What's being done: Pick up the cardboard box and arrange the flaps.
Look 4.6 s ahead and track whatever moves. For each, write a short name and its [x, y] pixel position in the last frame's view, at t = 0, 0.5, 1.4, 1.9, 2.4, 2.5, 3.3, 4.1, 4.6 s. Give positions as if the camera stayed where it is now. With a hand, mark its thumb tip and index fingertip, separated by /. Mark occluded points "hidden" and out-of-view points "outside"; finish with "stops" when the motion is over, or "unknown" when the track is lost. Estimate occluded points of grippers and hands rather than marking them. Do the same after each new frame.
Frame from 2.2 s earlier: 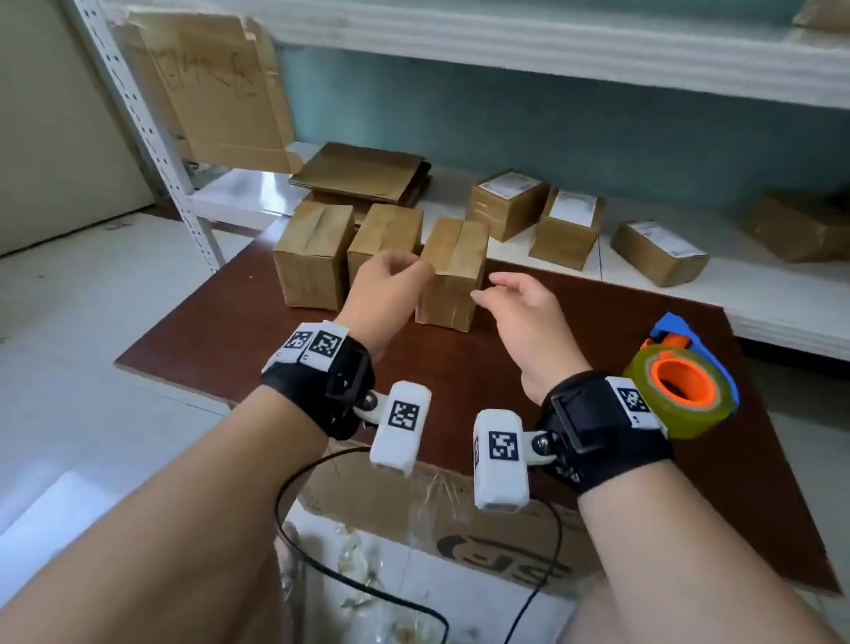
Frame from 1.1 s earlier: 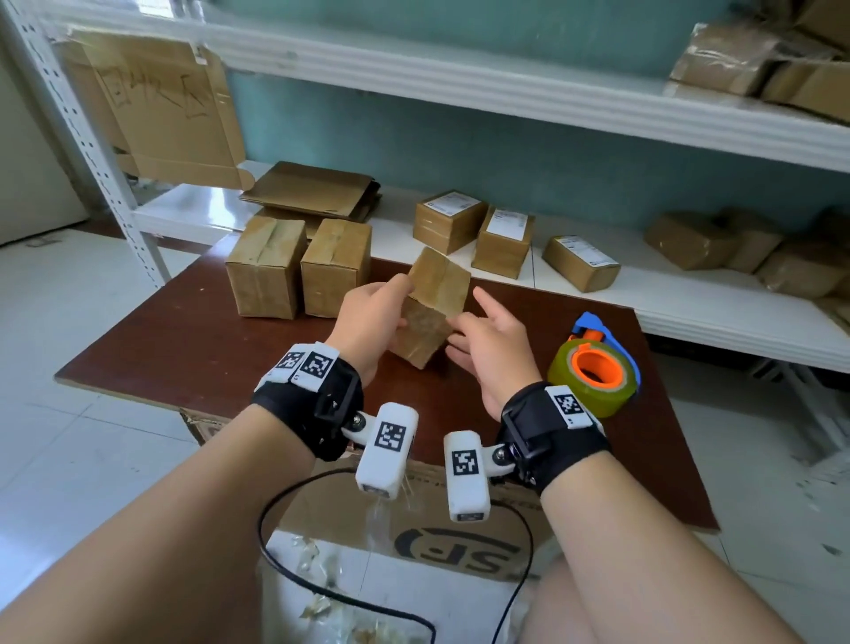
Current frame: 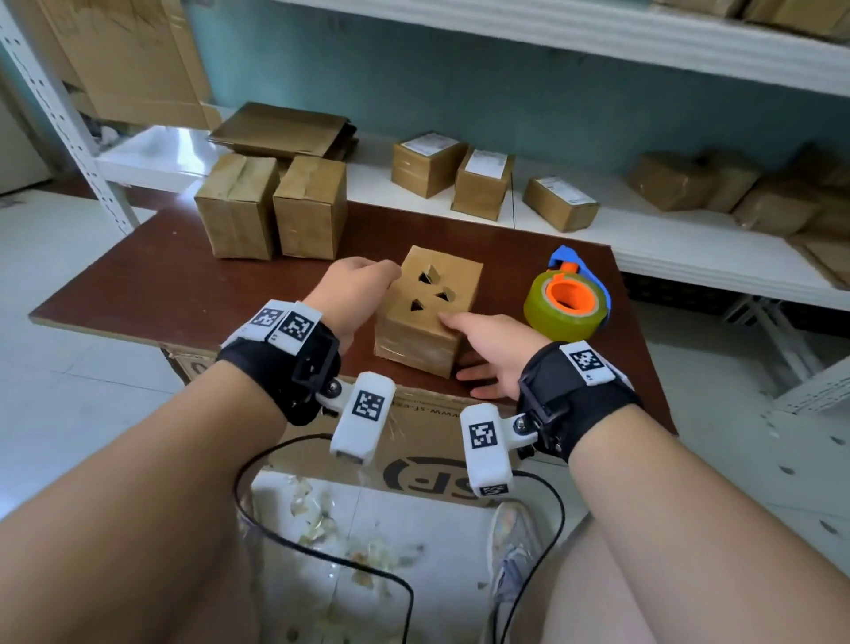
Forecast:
small cardboard box with punched holes: [428, 309] [435, 293] [421, 292] [416, 288] [411, 269] [414, 268] [421, 274] [430, 283] [419, 293]
left hand: [395, 261]/[392, 270] [418, 286]/[409, 297] [427, 268]/[387, 289] [402, 287]/[383, 271] [402, 269]/[372, 262] [404, 270]/[374, 260] [413, 276]/[383, 267] [411, 264]/[405, 263] [413, 271]/[387, 286]
right hand: [440, 311]/[455, 330] [443, 262]/[465, 287] [448, 281]/[466, 299] [430, 269]/[451, 296] [442, 248]/[443, 277] [445, 246]/[442, 274] [446, 245]/[453, 277] [459, 254]/[448, 292] [451, 253]/[463, 287]

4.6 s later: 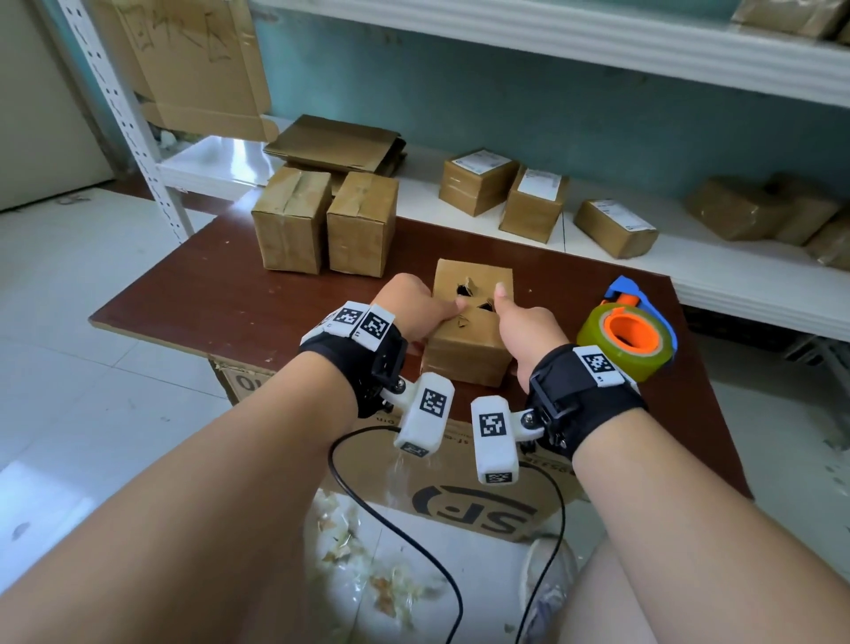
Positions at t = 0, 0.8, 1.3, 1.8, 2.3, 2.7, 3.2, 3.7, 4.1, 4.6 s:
small cardboard box with punched holes: [470, 320] [477, 327] [492, 343] [494, 346] [491, 336] [486, 333] [485, 331] [475, 328] [483, 311] [490, 303]
blue and orange tape dispenser: [630, 332] [630, 332] [630, 332] [630, 332] [630, 332] [630, 332] [630, 332] [630, 332] [630, 332] [592, 337]
left hand: [468, 298]/[439, 313] [476, 303]/[448, 291] [482, 338]/[461, 313] [489, 335]/[460, 306] [480, 323]/[464, 309] [501, 318]/[463, 330] [493, 340]/[466, 327] [484, 365]/[454, 324] [491, 326]/[447, 270] [482, 319]/[477, 292]
right hand: [507, 281]/[515, 314] [500, 292]/[499, 328] [510, 288]/[508, 322] [485, 294]/[517, 319] [496, 282]/[521, 317] [522, 295]/[528, 320] [476, 290]/[519, 311] [498, 289]/[493, 312] [529, 277]/[530, 294] [586, 339]/[571, 327]

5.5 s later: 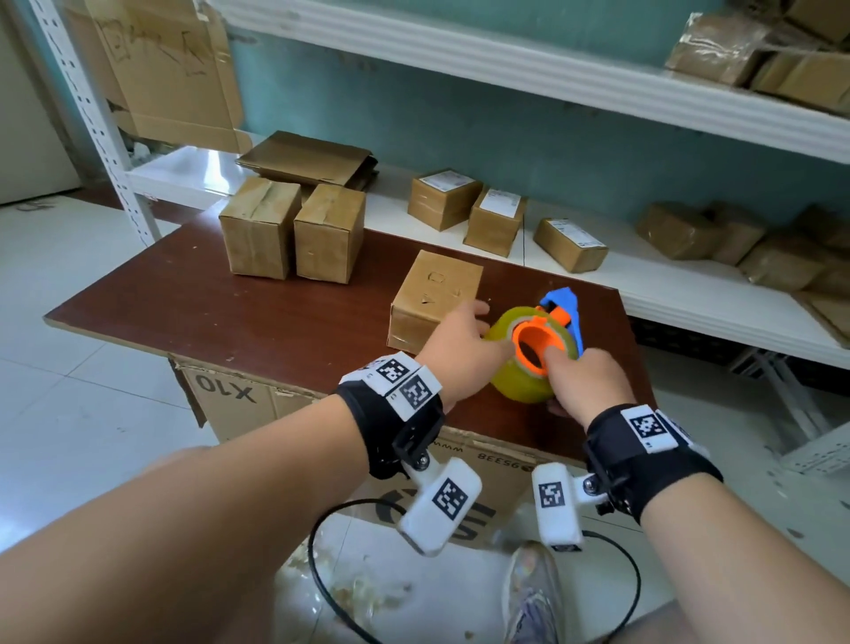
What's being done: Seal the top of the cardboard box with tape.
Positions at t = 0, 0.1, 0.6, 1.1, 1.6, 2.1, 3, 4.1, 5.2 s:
blue and orange tape dispenser: [537, 347] [546, 328] [495, 300] [452, 301] [450, 314] [453, 325] [502, 362] [520, 352] [492, 366]
strip of clear tape: hidden hidden hidden hidden hidden hidden [434, 305] [474, 340] [439, 286]
left hand: [515, 341]/[487, 311] [518, 329]/[496, 306] [456, 234]/[473, 274] [417, 250]/[431, 255] [409, 269]/[414, 272] [406, 277]/[416, 284] [424, 263]/[419, 264] [474, 302]/[470, 310] [428, 259]/[426, 271]
right hand: [545, 345]/[557, 370] [564, 332]/[583, 340] [498, 269]/[480, 307] [424, 317]/[493, 333] [429, 338]/[497, 339] [435, 350]/[510, 353] [473, 345]/[563, 357] [508, 331]/[543, 347] [453, 293]/[460, 303]

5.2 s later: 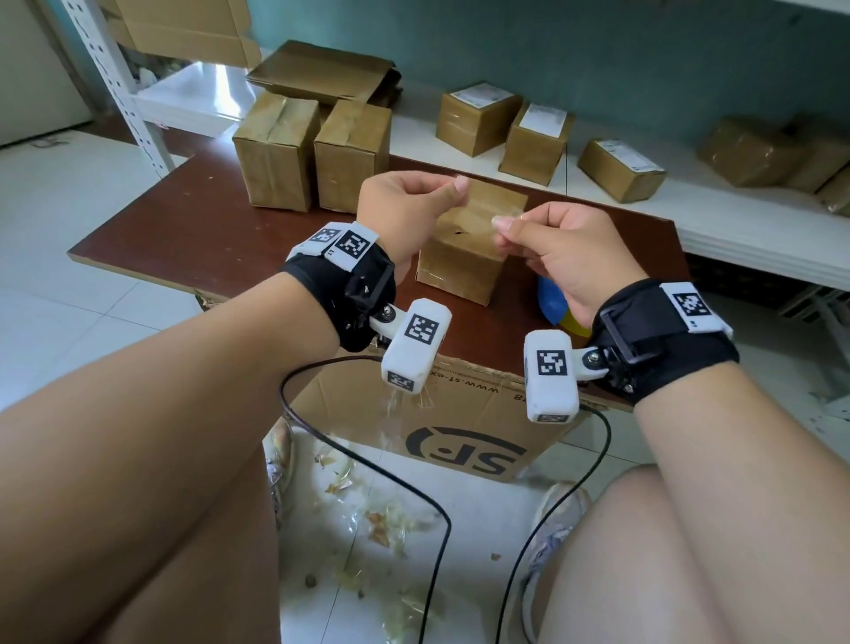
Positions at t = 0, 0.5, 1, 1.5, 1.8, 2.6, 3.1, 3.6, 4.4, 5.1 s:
small cardboard box with punched holes: [470, 242] [470, 242] [470, 242] [470, 242] [470, 242] [470, 242] [470, 242] [470, 242] [478, 239] [475, 163]
strip of clear tape: [481, 212] [482, 223] [488, 213] [490, 214] [488, 218] [484, 235] [482, 244] [482, 245] [481, 245] [474, 199]
left hand: [469, 181]/[466, 195] [460, 200]/[454, 203] [466, 197]/[462, 195] [467, 204]/[452, 208] [465, 204]/[453, 203] [466, 214]/[442, 224] [468, 227]/[439, 224] [468, 226]/[428, 214] [447, 241]/[439, 245] [480, 207]/[458, 178]
right hand: [497, 221]/[506, 233] [510, 230]/[510, 222] [512, 215]/[516, 212] [515, 205]/[518, 208] [517, 208]/[516, 214] [514, 214]/[511, 233] [508, 221]/[507, 237] [508, 222]/[508, 233] [530, 222]/[522, 223] [489, 189]/[511, 186]

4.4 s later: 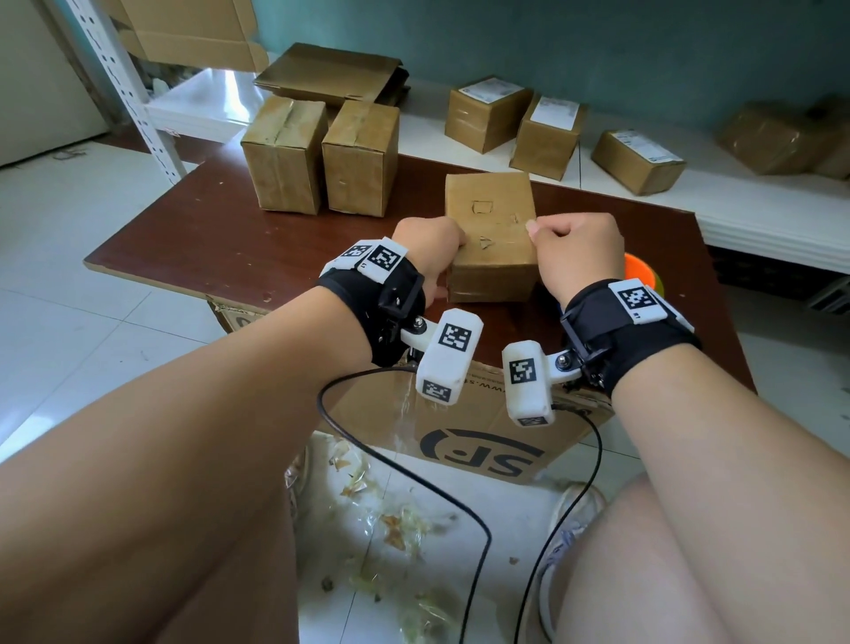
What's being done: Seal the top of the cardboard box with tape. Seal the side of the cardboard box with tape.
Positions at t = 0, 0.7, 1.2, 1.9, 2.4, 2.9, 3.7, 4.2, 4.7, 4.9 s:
small cardboard box with punched holes: [490, 236] [491, 161] [506, 152] [501, 193] [494, 220] [472, 295] stops
blue and orange tape dispenser: [635, 276] [635, 276] [635, 276] [635, 276] [635, 276] [593, 276] [607, 248] [571, 138] [554, 105] [561, 128]
strip of clear tape: [493, 243] [485, 195] [507, 200] [500, 220] [485, 237] [483, 259] hidden hidden hidden hidden
left hand: [458, 239]/[449, 244] [491, 203]/[467, 174] [464, 164]/[484, 170] [460, 191]/[454, 219] [432, 207]/[440, 207] [434, 220]/[446, 200] [501, 234]/[513, 243] [481, 156]/[517, 210] [456, 141]/[488, 190] [473, 162]/[504, 197]
right hand: [543, 217]/[535, 219] [501, 184]/[523, 180] [561, 160]/[531, 182] [487, 214]/[512, 177] [515, 213]/[521, 184] [544, 250]/[592, 253] [600, 200]/[587, 228] [603, 155]/[545, 161] [595, 143]/[539, 145] [610, 121]/[540, 150]

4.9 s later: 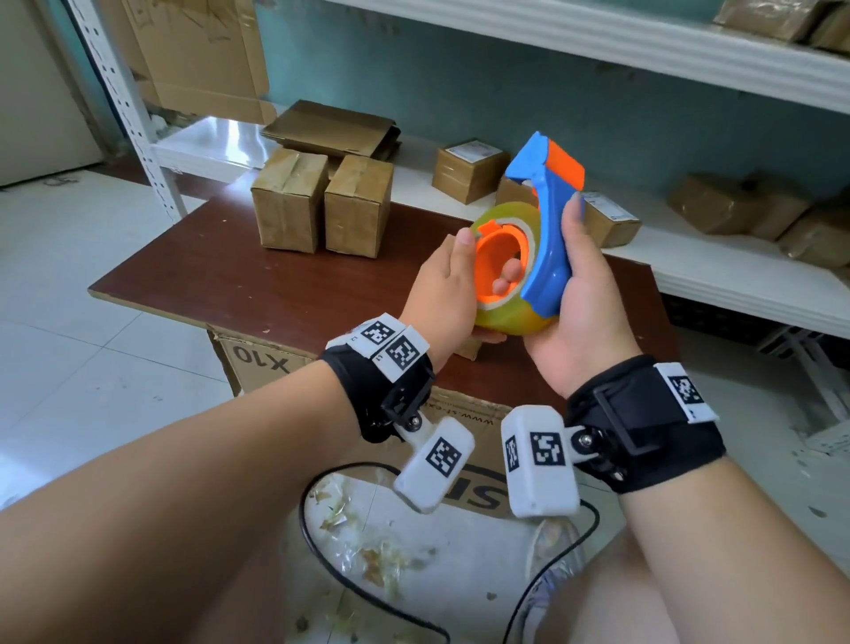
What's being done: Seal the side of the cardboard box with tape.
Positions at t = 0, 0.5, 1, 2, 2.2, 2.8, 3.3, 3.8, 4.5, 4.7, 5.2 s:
blue and orange tape dispenser: [525, 246] [519, 278] [502, 313] [511, 333] [525, 344] [552, 320] [543, 286] [595, 321] [559, 359] stops
strip of clear tape: hidden hidden hidden [437, 276] [449, 280] [505, 268] [505, 234] [548, 242] [494, 248] [496, 261] [509, 247]
left hand: [462, 222]/[486, 250] [446, 203]/[485, 237] [460, 247]/[466, 263] [420, 246]/[424, 253] [423, 246]/[428, 252] [502, 260]/[502, 265] [496, 231]/[503, 232] [528, 226]/[527, 223] [484, 242]/[483, 248] [486, 257]/[484, 255] [445, 264]/[403, 231]
right hand: [570, 200]/[516, 217] [510, 253]/[510, 307] [494, 298]/[509, 343] [499, 329]/[520, 364] [508, 341]/[538, 373] [530, 312]/[578, 354] [526, 274]/[571, 323] [577, 287]/[601, 328] [506, 247]/[491, 263] [496, 273]/[499, 277] [520, 258]/[523, 264]

